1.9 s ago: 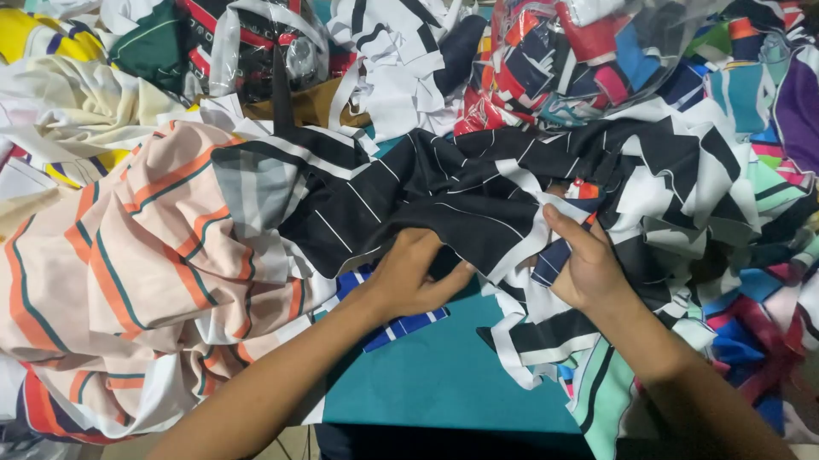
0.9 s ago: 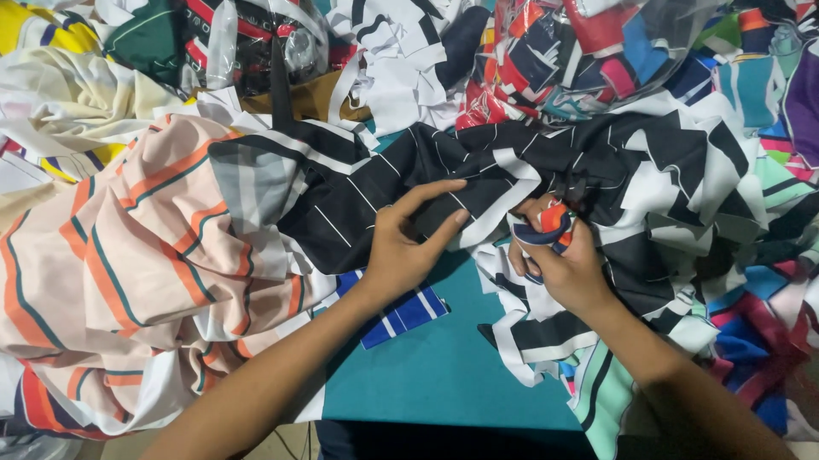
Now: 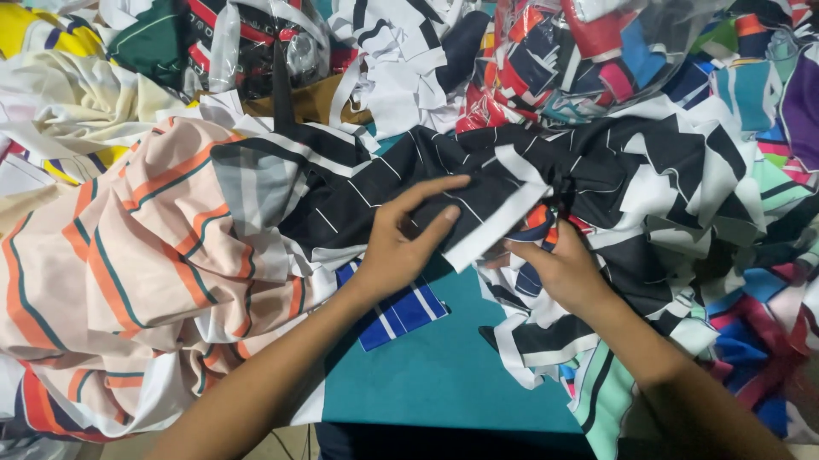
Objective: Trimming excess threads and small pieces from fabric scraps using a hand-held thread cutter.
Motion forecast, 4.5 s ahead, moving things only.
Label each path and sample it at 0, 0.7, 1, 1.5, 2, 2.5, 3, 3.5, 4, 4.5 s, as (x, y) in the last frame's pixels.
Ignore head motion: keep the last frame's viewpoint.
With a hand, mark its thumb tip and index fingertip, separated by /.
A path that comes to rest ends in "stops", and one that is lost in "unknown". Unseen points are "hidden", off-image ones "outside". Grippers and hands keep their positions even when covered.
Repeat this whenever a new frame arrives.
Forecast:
thread cutter with orange and navy wrapped handle: (541, 222) (559, 224) (577, 215) (547, 234) (551, 229) (538, 234) (495, 254) (495, 247) stops
left hand: (456, 209)/(465, 176) (475, 229)/(473, 187) (465, 225)/(484, 215) (467, 223)/(461, 175) (481, 238)/(483, 191) (450, 203)/(450, 179) (446, 211)/(429, 161) (466, 227)/(458, 174) (468, 229)/(457, 176) (471, 230)/(462, 182)
right hand: (518, 241)/(523, 221) (507, 238)/(529, 240) (512, 216)/(530, 235) (514, 241)/(515, 255) (509, 224)/(524, 268) (535, 244)/(501, 236) (509, 245)/(493, 282) (501, 233)/(504, 282) (504, 241)/(490, 247) (504, 245)/(486, 230)

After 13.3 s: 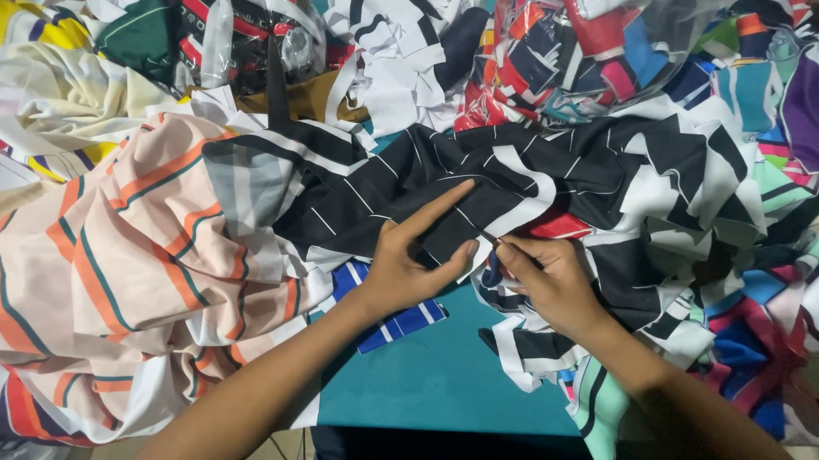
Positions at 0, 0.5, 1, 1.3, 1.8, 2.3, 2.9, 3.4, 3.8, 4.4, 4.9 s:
right hand: (501, 248)/(484, 245) (502, 239)/(493, 271) (503, 246)/(482, 251) (502, 241)/(493, 272) (499, 237)/(489, 271) (503, 247)/(482, 246) (503, 243)/(484, 252) (502, 240)/(484, 261) (504, 247)/(483, 253) (499, 243)/(481, 257) (504, 237)/(501, 274)

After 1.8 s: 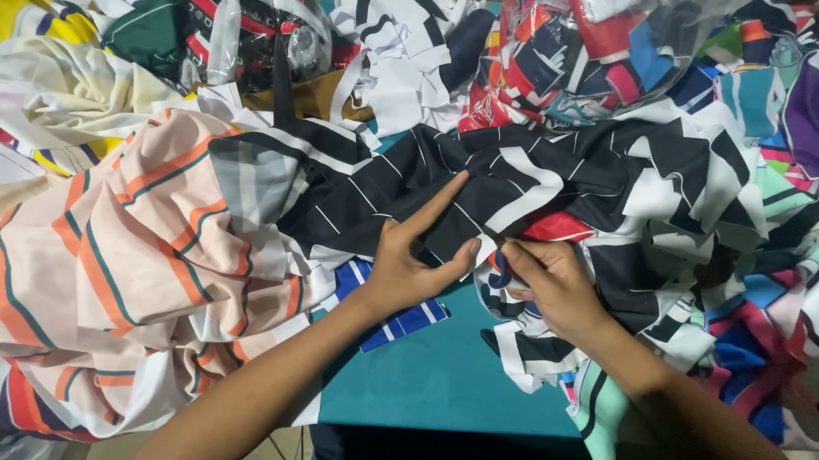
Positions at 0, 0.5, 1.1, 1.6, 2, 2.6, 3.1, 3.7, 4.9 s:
thread cutter with orange and navy wrapped handle: (500, 256) (499, 256) (500, 256) (501, 257) (500, 256) (499, 255) (498, 250) (498, 241) (531, 239)
left hand: (478, 248)/(462, 181) (480, 249)/(465, 181) (482, 251)/(465, 182) (484, 254)/(469, 185) (487, 256)/(473, 186) (488, 257)/(473, 186) (483, 245)/(468, 171) (452, 214)/(461, 169) (457, 214)/(442, 151)
right hand: (501, 238)/(491, 271) (504, 247)/(484, 247) (505, 244)/(486, 253) (504, 240)/(486, 261) (506, 248)/(485, 253) (501, 244)/(483, 258) (506, 238)/(502, 275) (494, 246)/(481, 250) (504, 244)/(505, 240)

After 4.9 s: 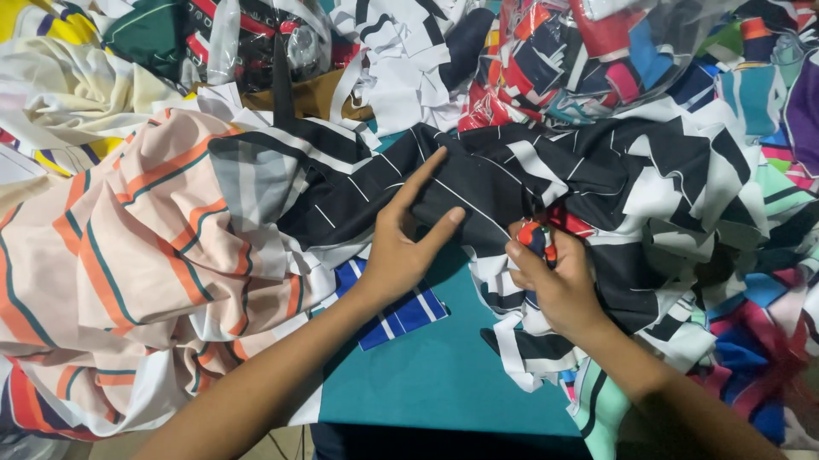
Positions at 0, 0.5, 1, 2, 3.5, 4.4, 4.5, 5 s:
thread cutter with orange and navy wrapped handle: (534, 238) (527, 242) (502, 253) stops
left hand: (459, 213)/(445, 150) (481, 242)/(482, 214) (456, 208)/(453, 179) (476, 234)/(476, 196) (480, 240)/(472, 190) (484, 248)/(480, 194) stops
right hand: (507, 243)/(507, 239) (500, 252)/(504, 253) (512, 246)/(493, 245) (507, 248)/(493, 231) stops

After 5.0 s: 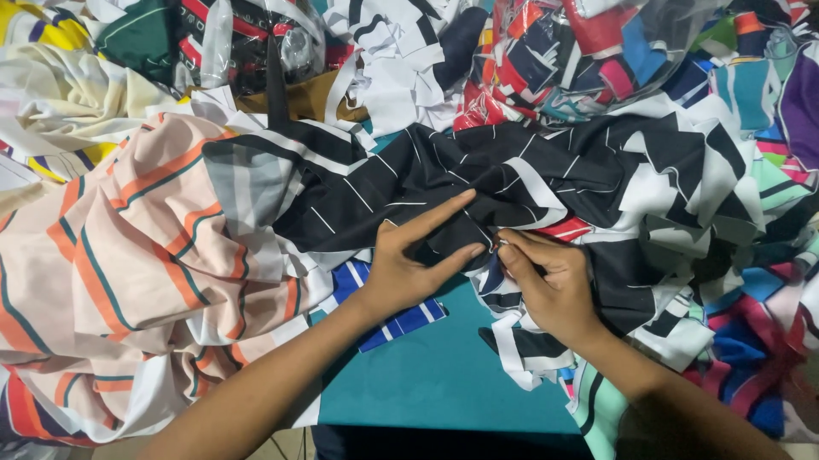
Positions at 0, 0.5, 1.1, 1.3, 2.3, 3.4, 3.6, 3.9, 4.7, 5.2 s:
left hand: (483, 245)/(479, 190) (483, 248)/(471, 184) (483, 252)/(465, 180) (481, 251)/(462, 176) (456, 224)/(450, 173) (465, 235)/(464, 177) (467, 234)/(455, 170) (467, 235)/(451, 168) (472, 241)/(463, 176) (475, 242)/(468, 179)

